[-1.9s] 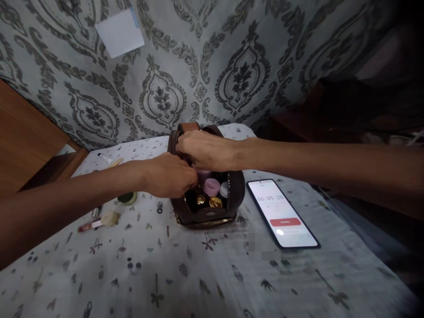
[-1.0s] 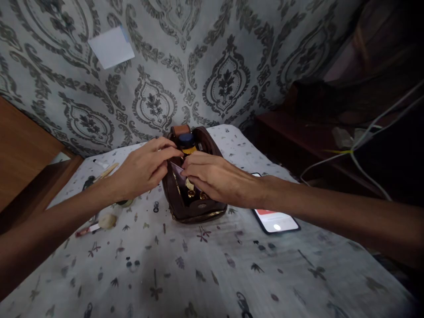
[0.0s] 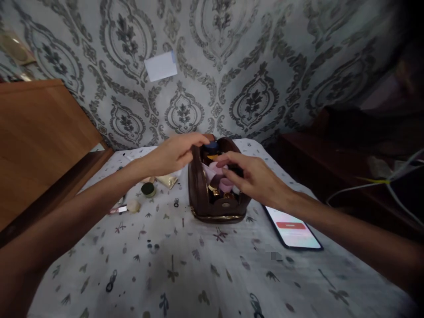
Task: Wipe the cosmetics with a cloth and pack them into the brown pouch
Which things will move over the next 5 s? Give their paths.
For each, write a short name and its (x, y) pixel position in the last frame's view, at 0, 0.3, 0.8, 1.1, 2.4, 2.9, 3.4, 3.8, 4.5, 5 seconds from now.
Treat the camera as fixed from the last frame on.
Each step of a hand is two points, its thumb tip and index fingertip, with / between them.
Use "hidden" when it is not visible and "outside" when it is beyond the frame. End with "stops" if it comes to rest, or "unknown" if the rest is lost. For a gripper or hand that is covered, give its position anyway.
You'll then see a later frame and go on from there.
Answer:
large beige cosmetic tube: (148, 179) (148, 179) (148, 179) (148, 179) (160, 227) (166, 222) (174, 235) (167, 242) (144, 207) (138, 203)
dark green bottle: (117, 180) (117, 180) (117, 180) (117, 180) (117, 180) (117, 180) (117, 180) (117, 180) (115, 179) (145, 219)
small white cloth: hidden hidden hidden hidden hidden (164, 214) (150, 220) (128, 235) (104, 194) hidden
left hand: (188, 152)/(208, 145) (131, 159)/(138, 157) (126, 176)/(131, 172) (133, 182)/(142, 175) (161, 223)/(166, 209) (171, 192)/(164, 188) (157, 193)/(155, 201) (145, 209)/(141, 218) (112, 181)/(113, 183) (137, 242)/(140, 220)
right hand: (223, 169)/(214, 165) (219, 205)/(202, 198) (159, 240)/(154, 244) (141, 241)/(142, 241) (199, 268)/(184, 251) unknown

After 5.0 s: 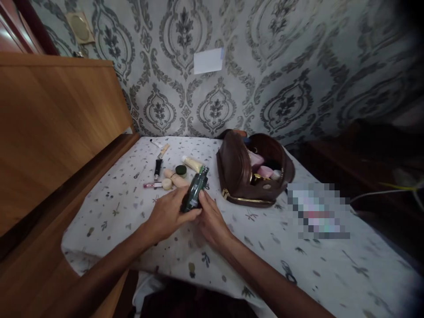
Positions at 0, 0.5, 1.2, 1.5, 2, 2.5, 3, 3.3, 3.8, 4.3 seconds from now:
dark green bottle: (194, 191) (192, 214) (201, 203) (206, 200) (204, 204) (210, 194) (202, 207) (206, 202) (248, 198) (401, 129)
small white cloth: hidden hidden (185, 185) (208, 209) (195, 199) (206, 200) (195, 187) (197, 224) (219, 195) (276, 133)
left hand: (195, 205)/(193, 190) (205, 179)/(203, 182) (183, 159)/(191, 169) (204, 178)/(198, 169) (190, 166)/(199, 177) (213, 202)/(204, 186) (200, 169)/(202, 174) (203, 194)/(206, 196) (234, 180)/(229, 187) (296, 137)/(286, 143)
right hand: (198, 189)/(189, 188) (194, 205)/(187, 209) (207, 193)/(194, 208) (209, 189)/(200, 188) (211, 190)/(200, 200) unknown

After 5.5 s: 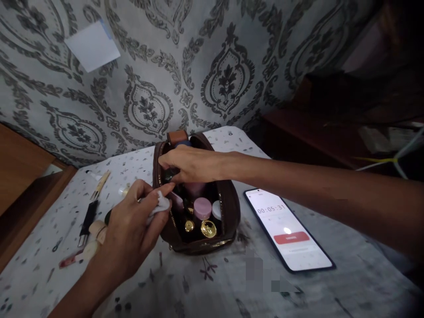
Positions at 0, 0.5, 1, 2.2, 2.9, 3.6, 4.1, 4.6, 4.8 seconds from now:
large beige cosmetic tube: (101, 233) (101, 233) (101, 233) (96, 249) (106, 262) (112, 258) (109, 259) (113, 255) (113, 255)
small white cloth: (160, 204) (134, 204) (88, 233) (114, 273) hidden hidden hidden hidden hidden
left hand: (164, 203)/(174, 186) (144, 206)/(147, 185) (99, 234)/(102, 231) (111, 282)/(117, 267) (95, 257)/(103, 244) (98, 259)/(106, 246) (98, 260)/(107, 248) (107, 227)/(117, 215) (124, 200)/(130, 191)
right hand: (173, 180)/(167, 176) (175, 186)/(161, 182) (171, 170)/(156, 168) (128, 267)/(120, 246) (116, 275)/(116, 253) (119, 280)/(117, 255) (112, 285)/(115, 261) (137, 303)/(127, 288) (142, 295)/(131, 282)

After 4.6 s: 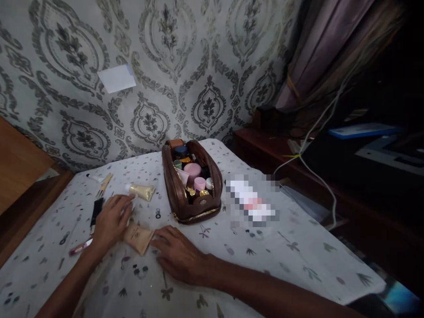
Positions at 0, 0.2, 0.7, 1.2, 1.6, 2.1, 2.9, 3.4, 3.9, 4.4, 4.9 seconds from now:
pale yellow tube with white cap: (141, 191) (141, 191) (144, 190) (143, 183) (151, 211) (158, 231) (143, 236) (143, 232) (138, 242) (140, 264) (134, 240)
small white cloth: hidden hidden hidden hidden hidden hidden (120, 241) (119, 226) (115, 232) (117, 239) (146, 261)
left hand: (131, 203)/(135, 198) (139, 187)/(142, 182) (141, 197)/(146, 189) (147, 189)/(145, 177) (151, 218)/(151, 199) (158, 241)/(154, 225) (122, 232)/(128, 217) (121, 229)/(125, 219) (115, 234)/(123, 226) (118, 238)/(120, 240) (146, 281)/(146, 267)
right hand: (158, 256)/(149, 246) (161, 251)/(152, 242) (161, 250)/(155, 247) (162, 246)/(158, 245) (161, 238)/(158, 226) (159, 232)/(161, 245) (155, 222)/(148, 234) (148, 238)/(145, 240) (141, 253)/(146, 237) (137, 286)/(143, 254) (140, 268)/(144, 239)

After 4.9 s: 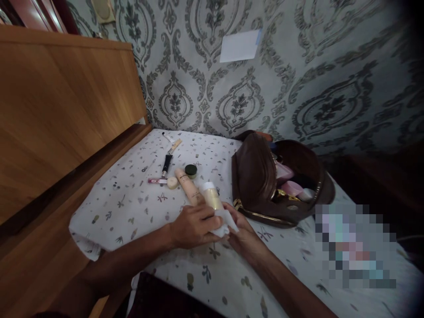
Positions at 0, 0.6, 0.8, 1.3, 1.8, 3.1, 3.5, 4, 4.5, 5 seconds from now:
pale yellow tube with white cap: (213, 201) (207, 184) (208, 186) (214, 186) stops
black tube with silver cap: (166, 164) (171, 161) (166, 162) (200, 181) (197, 210) (178, 205) (178, 206) (183, 212) (178, 205) (183, 212)
small white cloth: (225, 223) (166, 165) (169, 168) (181, 182) (184, 217) (171, 214) (174, 213) (185, 208) (190, 220) (171, 197)
left hand: (227, 236)/(219, 226) (168, 171)/(162, 165) (164, 166)/(160, 164) (188, 183)/(184, 179) (190, 223)/(188, 223) (162, 218)/(176, 211) (164, 217)/(179, 210) (173, 207)/(181, 207) (179, 223)/(192, 219) (162, 199)/(173, 197)
right hand: (220, 224)/(214, 205) (207, 191)/(208, 181) (211, 193)/(210, 182) (215, 187)/(213, 180) (194, 208)/(194, 202) (174, 224)/(181, 212) (189, 223)/(185, 211) (192, 223)/(192, 203) (195, 224)/(191, 222) (191, 222)/(188, 214)

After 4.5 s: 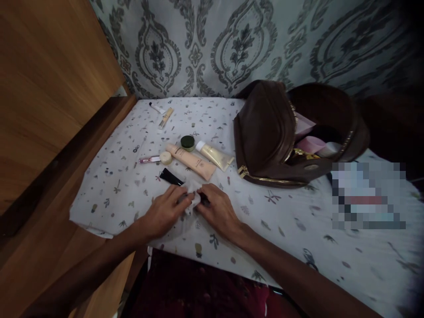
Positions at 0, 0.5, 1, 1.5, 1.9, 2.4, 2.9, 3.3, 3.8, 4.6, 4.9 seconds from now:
black tube with silver cap: (178, 183) (184, 189) (186, 187) (188, 187) (190, 183) (190, 186) (187, 173) (194, 176) (198, 169) (205, 157) (226, 176)
small white cloth: (193, 196) (168, 176) (175, 176) (177, 176) (181, 171) (184, 177) (198, 187) (174, 161) (179, 155) (190, 178) (200, 196)
left hand: (181, 201)/(194, 195) (159, 179)/(170, 176) (164, 180)/(177, 175) (168, 180)/(180, 176) (171, 175)/(181, 173) (172, 180)/(185, 174) (185, 190)/(201, 182) (176, 168)/(178, 156) (187, 163)/(185, 167) (205, 183)/(197, 166) (206, 191)/(205, 176)
right hand: (198, 199)/(194, 197) (194, 198)/(190, 190) (196, 194)/(194, 195) (195, 198)/(193, 197) (198, 193)/(197, 192) (198, 195)/(195, 189) (203, 185)/(197, 186) (204, 187)/(198, 179) (201, 194)/(200, 179) (202, 199)/(205, 170) (264, 172)/(241, 172)

